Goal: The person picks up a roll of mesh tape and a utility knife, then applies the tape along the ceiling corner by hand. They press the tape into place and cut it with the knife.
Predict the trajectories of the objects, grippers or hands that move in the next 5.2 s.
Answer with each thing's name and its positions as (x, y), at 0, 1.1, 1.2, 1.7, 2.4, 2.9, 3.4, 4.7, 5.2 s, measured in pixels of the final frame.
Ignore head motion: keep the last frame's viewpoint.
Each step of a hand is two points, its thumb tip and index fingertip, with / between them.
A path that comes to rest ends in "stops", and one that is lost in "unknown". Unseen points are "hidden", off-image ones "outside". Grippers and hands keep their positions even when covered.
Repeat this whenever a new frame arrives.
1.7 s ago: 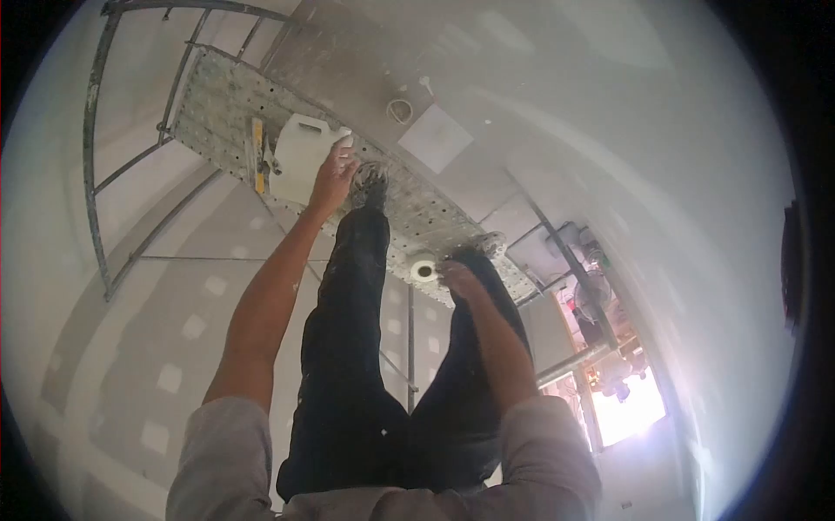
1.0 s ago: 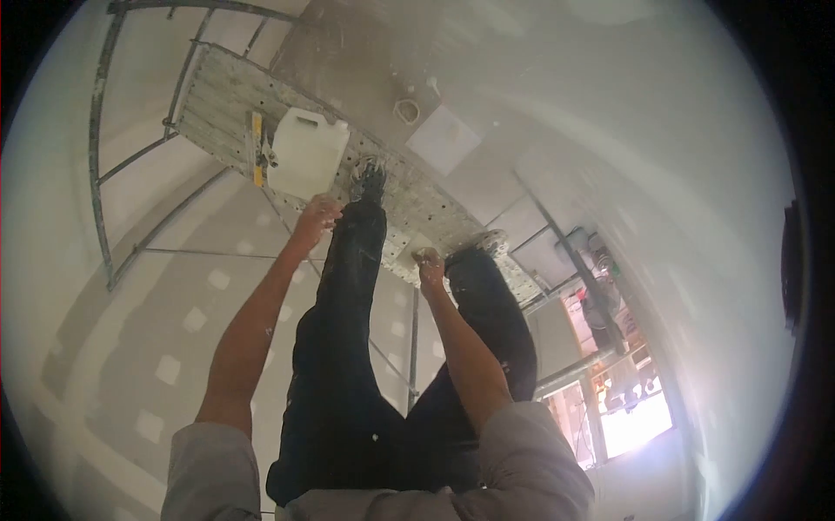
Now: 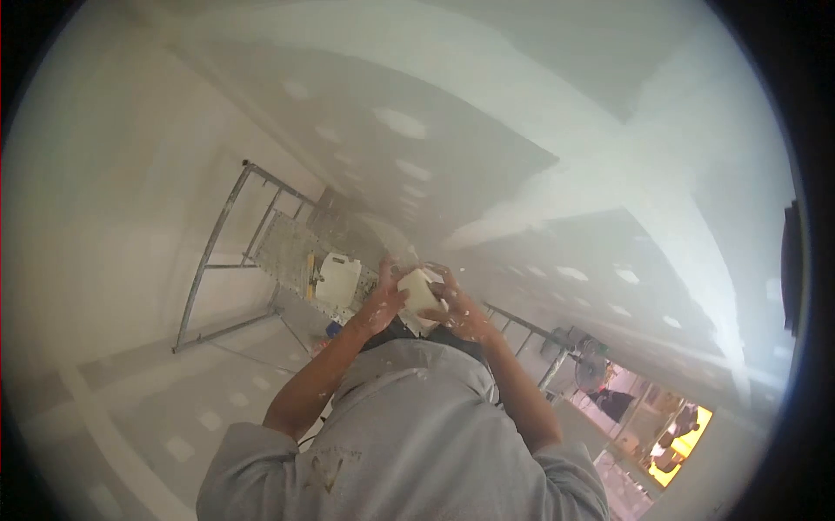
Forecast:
roll of white mesh tape: (421, 296) (325, 288) (304, 290) (256, 300) (251, 318) (227, 319) (209, 229) (231, 169) (223, 157)
yellow and black utility knife: hidden hidden hidden hidden hidden hidden hidden (331, 295) (333, 223)
left hand: (408, 288)/(396, 250) (301, 279)/(315, 268) (281, 278)/(294, 271) (242, 291)/(250, 285) (229, 313)/(242, 306) (202, 312)/(213, 305) (192, 217)/(202, 209) (221, 158)/(231, 140) (206, 144)/(230, 131)
right hand: (425, 308)/(431, 270) (473, 363)/(480, 358) (468, 359)/(473, 355) (440, 344)/(442, 342) (448, 353)/(451, 350) (424, 344)/(427, 341) (371, 311)/(377, 309) (333, 302)/(338, 291) (355, 213)/(353, 203)

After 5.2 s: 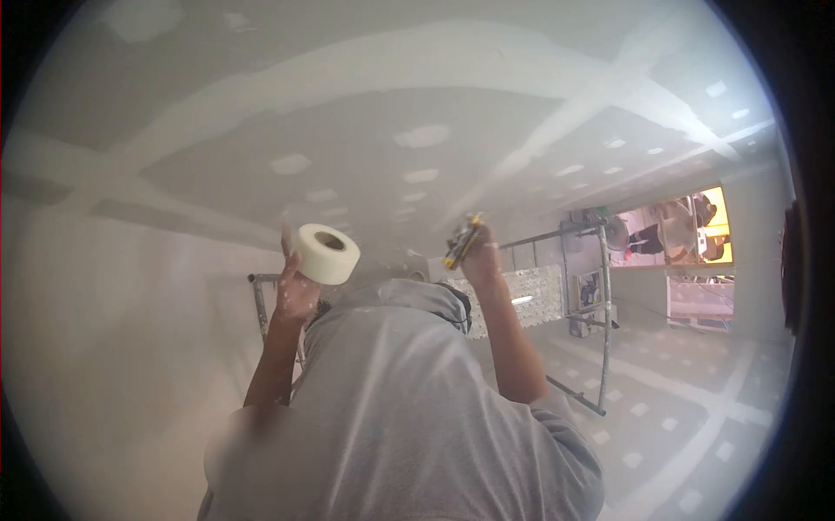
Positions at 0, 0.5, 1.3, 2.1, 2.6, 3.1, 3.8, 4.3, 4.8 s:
roll of white mesh tape: (326, 253) (307, 269) (304, 262) (315, 261) (342, 343) (354, 340) (310, 303) (151, 13) hidden
yellow and black utility knife: (463, 241) (431, 236) (372, 228) (331, 245) (374, 332) (385, 321) (344, 295) (194, 26) hidden
left hand: (294, 253)/(296, 226) (281, 271)/(254, 256) (296, 261)/(265, 230) (212, 247)/(221, 241) (180, 272)/(183, 266) (110, 247)/(117, 241) (50, 259)/(54, 248) unknown
right hand: (480, 221)/(468, 215) (503, 291)/(507, 282) (363, 236)/(362, 224) (324, 269)/(325, 239) (394, 334)/(359, 318) (385, 337)/(353, 311) (359, 319)/(320, 293) (256, 62)/(115, 20) unknown

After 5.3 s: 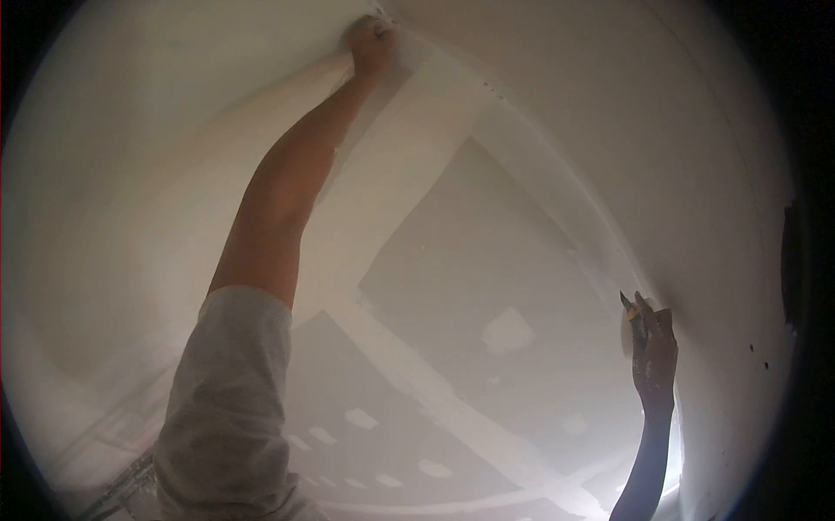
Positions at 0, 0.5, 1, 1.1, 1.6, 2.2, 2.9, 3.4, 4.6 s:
roll of white mesh tape: (635, 331) (622, 330) (620, 316) (621, 305) (607, 241) (386, 21) (317, 44) (553, 216) (618, 349)
yellow and black utility knife: (634, 319) (628, 318) (625, 302) (624, 289) (604, 194) (364, 26) (321, 31) (544, 174) (606, 384)
left hand: (392, 28)/(388, 22) (385, 27)/(378, 19) (366, 18)/(366, 10) (355, 17)/(354, 9) outside outside outside outside (389, 22)/(384, 13)
right hand: (639, 325)/(641, 295) (629, 319)/(628, 296) (623, 298)/(625, 278) (623, 284)/(625, 263) (616, 218)/(611, 163) (372, 33)/(382, 7) (330, 33)/outside (536, 172)/(549, 122) (615, 377)/(609, 343)

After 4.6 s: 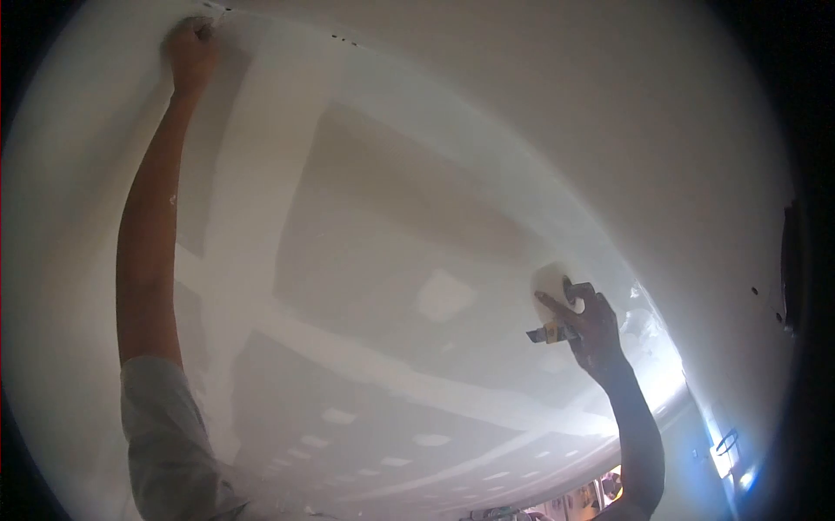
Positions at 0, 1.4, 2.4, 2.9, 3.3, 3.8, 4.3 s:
roll of white mesh tape: (557, 292) (602, 276) (597, 276) (596, 277) (607, 284) (595, 261) hidden
yellow and black utility knife: (553, 333) (602, 249) (602, 245) (601, 247) (605, 254) (584, 230) (577, 220)
left hand: (212, 27)/(206, 20) (292, 33)/(286, 26) (349, 52)/(346, 43) (379, 86)/(367, 62) (374, 78)/(363, 50) (348, 54)/(288, 14) (339, 43)/(264, 11)
right hand: (564, 320)/(543, 290) (606, 257)/(605, 237) (600, 254)/(599, 239) (599, 256)/(599, 240) (605, 261)/(602, 241) (597, 244)/(592, 220) (596, 240)/(590, 208)

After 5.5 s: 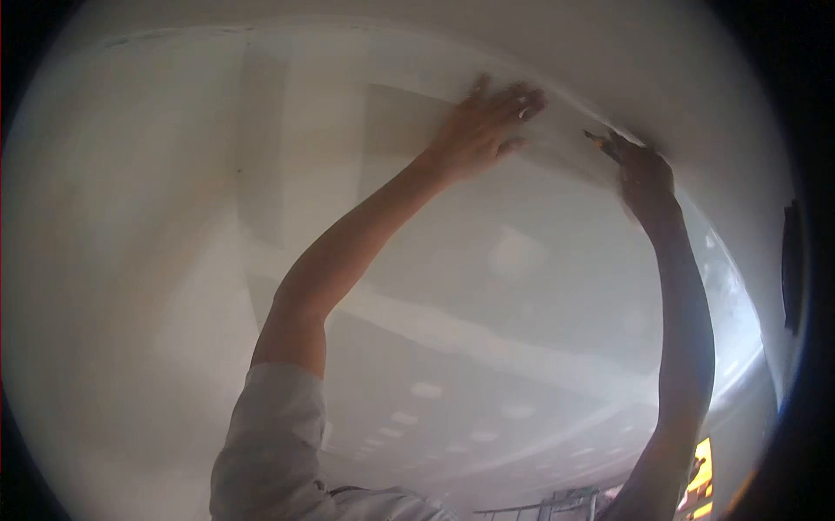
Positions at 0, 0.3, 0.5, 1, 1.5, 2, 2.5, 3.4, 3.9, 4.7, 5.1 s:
roll of white mesh tape: (630, 193) (642, 213) (642, 210) (642, 218) (640, 220) (636, 218) (631, 202) (638, 211) stops
yellow and black utility knife: (605, 146) (621, 168) stops
left hand: (531, 141)/(548, 99) (441, 110)/(451, 71) (440, 101)/(450, 64) (448, 88)/(455, 56) (513, 131)/(522, 92) (508, 118)/(518, 87) (560, 152)/(571, 122) (476, 109)/(485, 73) (410, 74)/(388, 46) (361, 50)/(345, 33) (330, 46)/(315, 29)
right hand: (633, 167)/(620, 140) (643, 182)/(632, 150) (643, 181)/(631, 148) (644, 183)/(632, 149) (641, 180)/(630, 147) (633, 179)/(632, 163) (633, 180)/(631, 159) (639, 181)/(628, 146) stops

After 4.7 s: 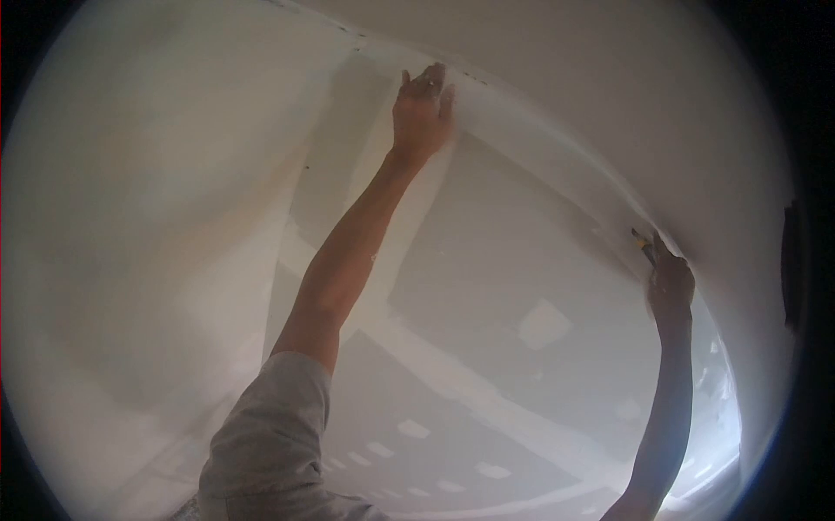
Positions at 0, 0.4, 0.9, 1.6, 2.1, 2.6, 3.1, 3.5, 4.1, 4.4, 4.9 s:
roll of white mesh tape: (655, 293) (656, 298) (659, 298) (654, 292) (652, 290) (653, 278) (684, 294) (695, 299) (684, 300) (683, 292) (656, 292)
yellow and black utility knife: (647, 250) (647, 248) (650, 253) (646, 249) (643, 248) (643, 243) (647, 248) (655, 260) (648, 248) (650, 256) (637, 317)
left hand: (453, 88)/(441, 66) (422, 74)/(412, 51) (376, 61)/(366, 42) (576, 168)/(553, 128) (574, 176)/(560, 135) (589, 193)/(585, 156) (627, 246)/(641, 219) (632, 253)/(649, 234) (632, 255)/(642, 233) (641, 260)/(654, 238) (636, 260)/(653, 234)
right hand: (663, 266)/(659, 230) (664, 267)/(661, 230) (663, 268)/(660, 232) (662, 269)/(664, 235) (657, 263)/(660, 253) (657, 262)/(659, 243) (660, 267)/(662, 254) (670, 274)/(663, 248) (665, 273)/(663, 245) (665, 272)/(666, 243) (650, 313)/(664, 286)

